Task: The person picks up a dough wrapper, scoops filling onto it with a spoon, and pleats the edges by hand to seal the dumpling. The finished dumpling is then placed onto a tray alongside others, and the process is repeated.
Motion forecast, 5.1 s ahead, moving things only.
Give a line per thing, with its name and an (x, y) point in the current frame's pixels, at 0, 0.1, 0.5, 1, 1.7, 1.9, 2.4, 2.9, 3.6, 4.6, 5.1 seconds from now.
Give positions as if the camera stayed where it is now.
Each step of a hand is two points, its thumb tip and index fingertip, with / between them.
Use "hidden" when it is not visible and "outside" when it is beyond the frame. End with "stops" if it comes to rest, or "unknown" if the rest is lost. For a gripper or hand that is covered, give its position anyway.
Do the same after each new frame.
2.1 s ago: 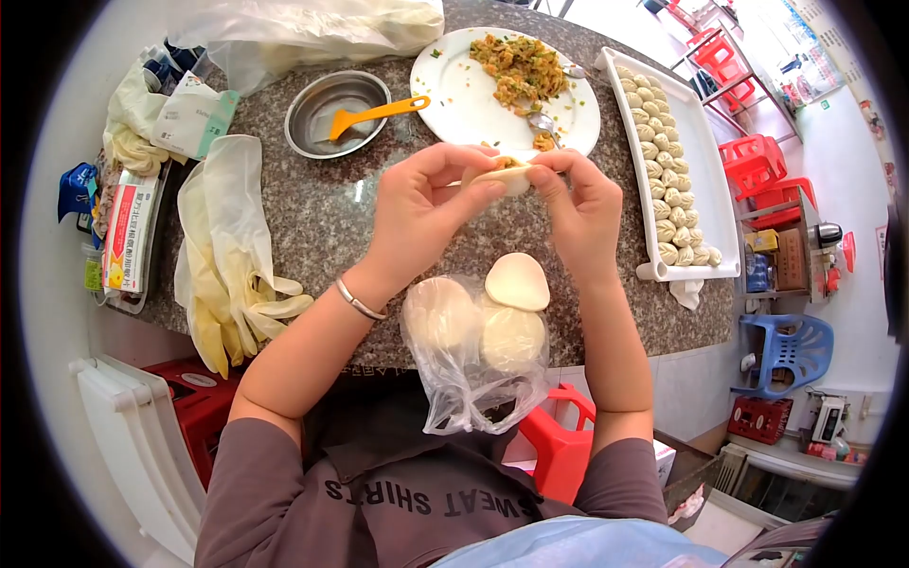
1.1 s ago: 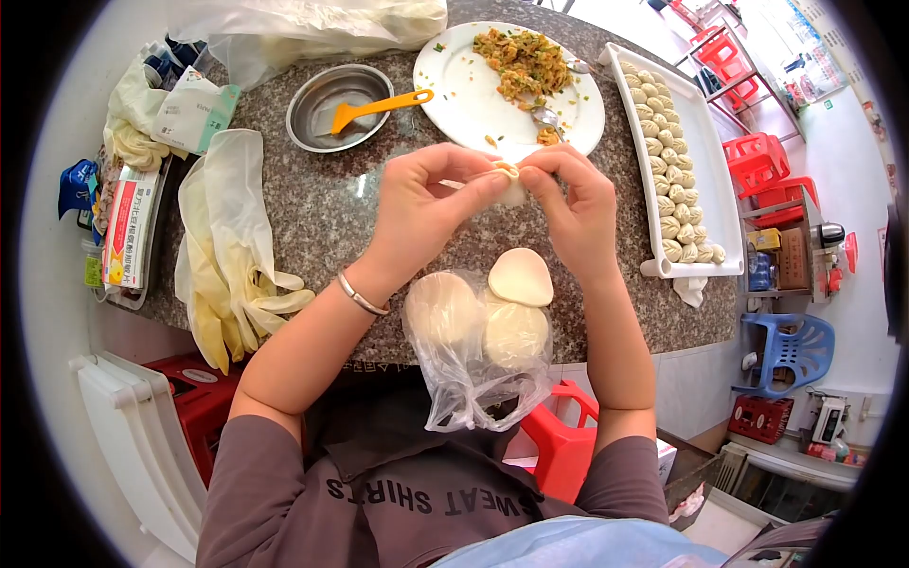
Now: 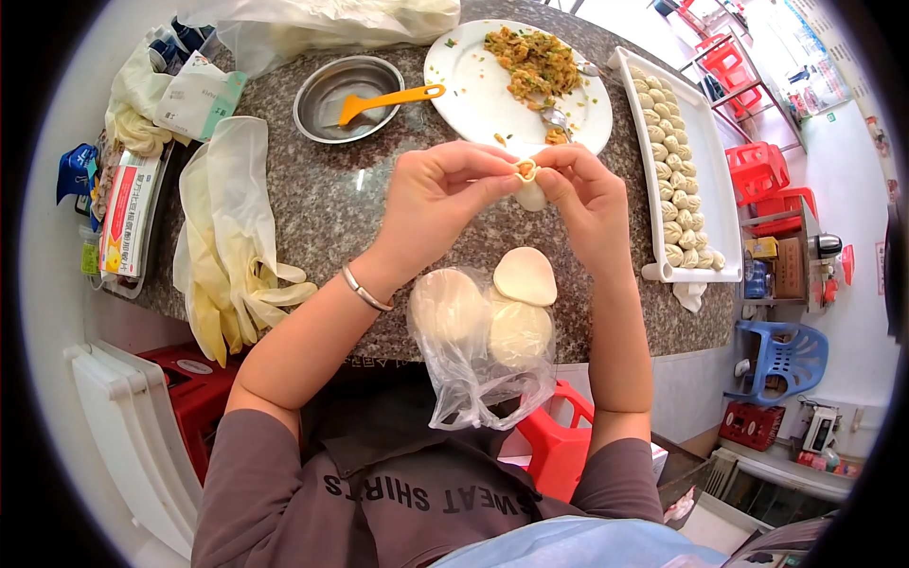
pleated dumpling: (528, 186) (529, 187) (528, 184) (526, 193) (521, 193) (520, 198) (514, 189) (508, 192) (519, 182) (715, 245) (707, 254)
left hand: (510, 183)/(513, 170) (511, 186)/(514, 173) (511, 178)/(510, 170) (511, 186)/(515, 175) (506, 184)/(511, 173) (510, 186)/(514, 175) (503, 171)/(510, 170) (507, 176)/(511, 166) (497, 160)/(521, 160) (535, 205)/(543, 184) (529, 202)/(535, 186)
right hand: (537, 174)/(537, 173) (537, 175)/(538, 174) (534, 173)/(537, 169) (532, 177)/(534, 174) (533, 172)/(535, 170) (529, 179)/(531, 175) (531, 169)/(531, 170) (523, 173)/(527, 172) (552, 169)/(551, 146) (719, 232)/(719, 243) (597, 265)/(595, 249)

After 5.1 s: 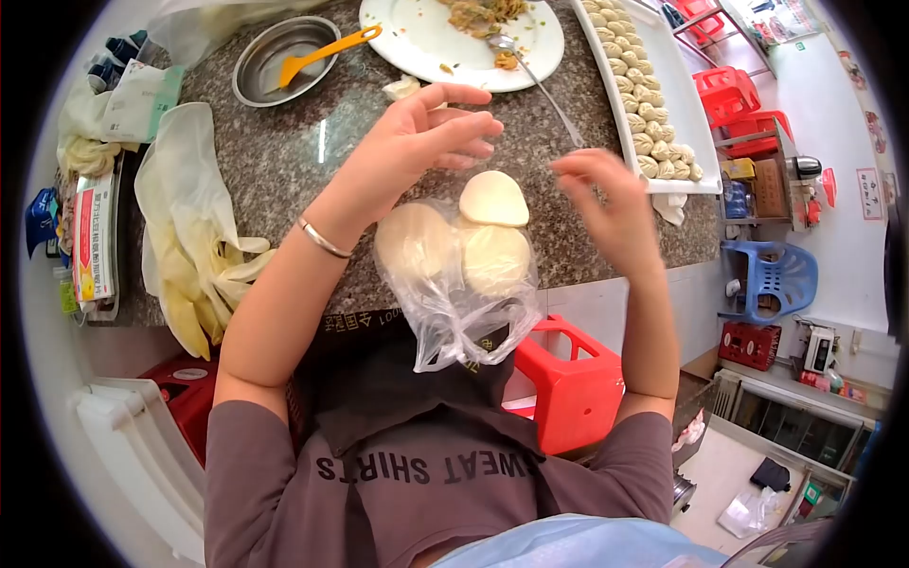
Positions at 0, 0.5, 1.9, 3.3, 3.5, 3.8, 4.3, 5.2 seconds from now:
dough wrapper for a dumpling: hidden hidden hidden (470, 270) (473, 277) (492, 277) (478, 132) (455, 115)
small stack of dough wrappers: (493, 200) (490, 204) (475, 261) (468, 274) (462, 262) (473, 256) (481, 264) (481, 264)
long metal spoon: (538, 85) (538, 85) (538, 85) (538, 85) (538, 85) (538, 85) (538, 85) (498, 72)
left hand: (481, 115)/(486, 102) (478, 114)/(484, 102) (497, 162)/(500, 141) (507, 181)/(522, 179) (504, 207)/(523, 183) (471, 253)/(520, 198) (479, 123)/(492, 117) (430, 101)/(454, 94)
right hand: (566, 176)/(562, 160) (507, 203)/(519, 188) (487, 243)/(489, 225) (499, 252)/(490, 239) (500, 255)/(503, 253) (558, 266)/(568, 261) (547, 96)/(557, 59) (533, 100)/(517, 82)

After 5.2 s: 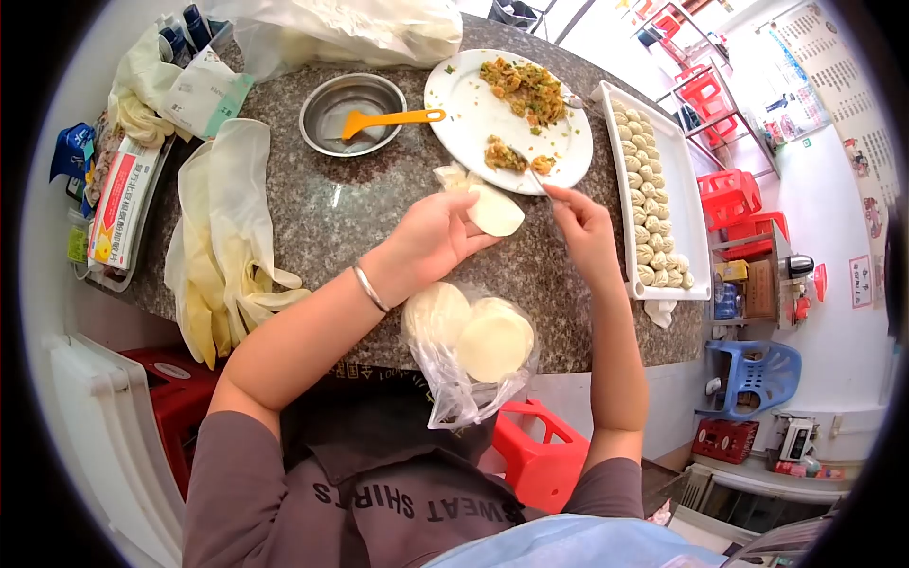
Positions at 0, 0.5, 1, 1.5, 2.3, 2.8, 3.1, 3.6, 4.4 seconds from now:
dough wrapper for a dumpling: (494, 212) (492, 195) (484, 181) (477, 168) (466, 157) (464, 160) (461, 161) (484, 149) (502, 171)
long metal spoon: (534, 176) (528, 192) (538, 191) (506, 181) (531, 171) (529, 173) (542, 171) (543, 153) (543, 153)
left hand: (477, 195)/(496, 191) (460, 157)/(498, 165) (454, 138)/(491, 149) (450, 126)/(486, 140) (441, 132)/(469, 139) (440, 131)/(465, 139) (442, 134)/(461, 137) (487, 166)/(479, 124) (491, 181)/(494, 167)
right hand: (560, 208)/(549, 189) (558, 236)/(549, 211) (563, 240)/(553, 213) (542, 219)/(529, 193) (555, 211)/(546, 188) (552, 208)/(544, 185) (558, 203)/(550, 184) (515, 170)/(512, 156) (529, 177)/(525, 170)

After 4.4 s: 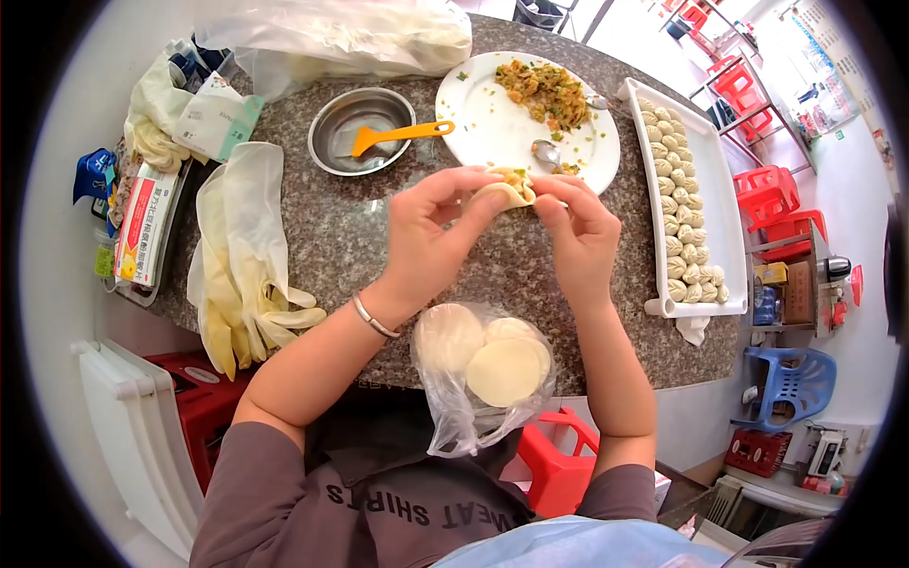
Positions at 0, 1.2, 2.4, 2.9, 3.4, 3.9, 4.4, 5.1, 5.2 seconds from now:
dough wrapper for a dumpling: (508, 189) (512, 206) (523, 214) (524, 214) (515, 214) (528, 215) (521, 215) stops
left hand: (495, 200)/(499, 184) (504, 215)/(503, 205) (510, 225)/(505, 200) (508, 225)/(517, 208) (511, 226)/(498, 189) (508, 220)/(511, 210) (510, 226)/(505, 195) (509, 214)/(508, 199) (512, 217)/(507, 201)
right hand: (538, 194)/(535, 186) (530, 207)/(534, 202) stops

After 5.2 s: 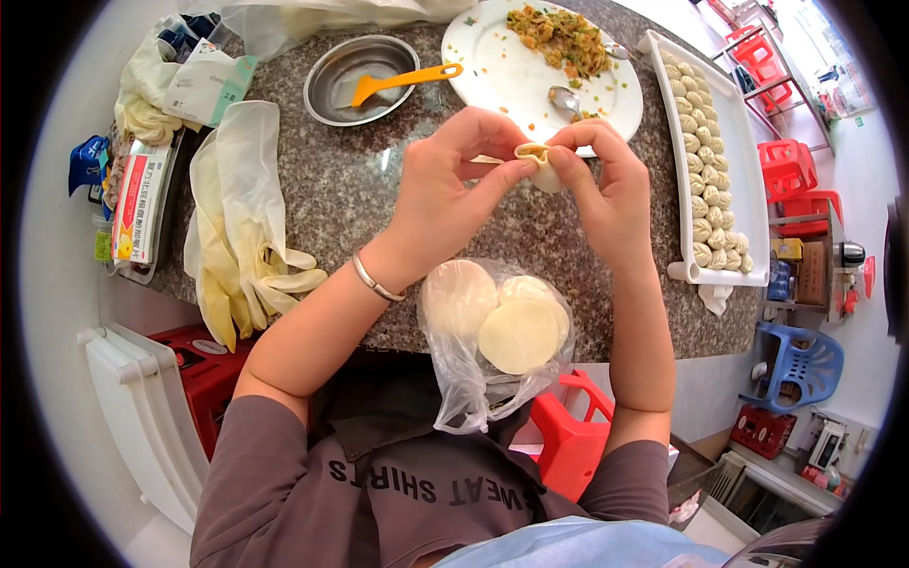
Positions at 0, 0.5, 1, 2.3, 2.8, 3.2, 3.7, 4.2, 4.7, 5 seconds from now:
dough wrapper for a dumpling: (540, 165) (551, 167) (541, 175) (537, 168) (535, 165) (612, 187) (744, 239) hidden hidden hidden
left hand: (529, 163)/(523, 145) (525, 165)/(531, 149) (524, 163)/(528, 152) (518, 147)/(540, 138) (510, 139)/(538, 138) (539, 155)/(550, 142) (568, 262)/(583, 234) (525, 314)/(543, 289) (523, 308)/(557, 285) (520, 310)/(542, 279)
right hand: (551, 155)/(555, 151) (558, 147)/(564, 145) (545, 153)/(549, 152) (554, 143)/(561, 145) (565, 151)/(566, 127) (602, 213)/(611, 168) (745, 206)/(742, 219) (728, 235)/(721, 228) (543, 319)/(548, 304) (561, 316)/(569, 299)

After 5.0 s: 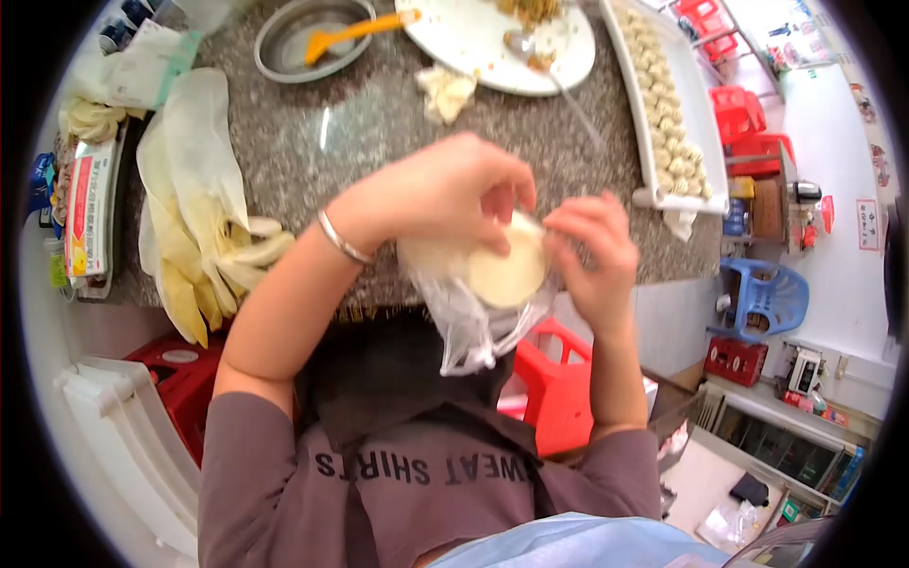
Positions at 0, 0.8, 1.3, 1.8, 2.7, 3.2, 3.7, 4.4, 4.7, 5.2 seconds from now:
round dough wrapper: hidden hidden hidden (552, 220) (544, 209) (496, 121) (493, 112) (484, 110) (489, 103) (487, 95)
small stack of dough wrappers: (507, 266) (494, 273) (502, 267) (546, 224) (544, 228) (516, 213) stops
long metal spoon: (561, 89) (561, 89) (561, 89) (561, 89) (561, 89) (561, 89) (588, 9) (558, 49) (543, 80) (545, 78)
left hand: (507, 238)/(525, 205) (533, 151)/(522, 133) (532, 155)/(522, 133) (540, 206)/(553, 201) (542, 172)/(549, 194) (484, 95)/(500, 94) (483, 98)/(495, 87) (467, 97)/(481, 93) (462, 78)/(492, 78) (452, 59)/(486, 61)
right hand: (545, 242)/(551, 223) (485, 270)/(479, 255) (501, 263)/(498, 256) (586, 204)/(592, 196) (584, 202)/(602, 197) (584, 155)/(589, 136) (609, 35)/(603, 19) (588, 89)/(578, 74) (576, 115)/(565, 97) (579, 126)/(569, 104)

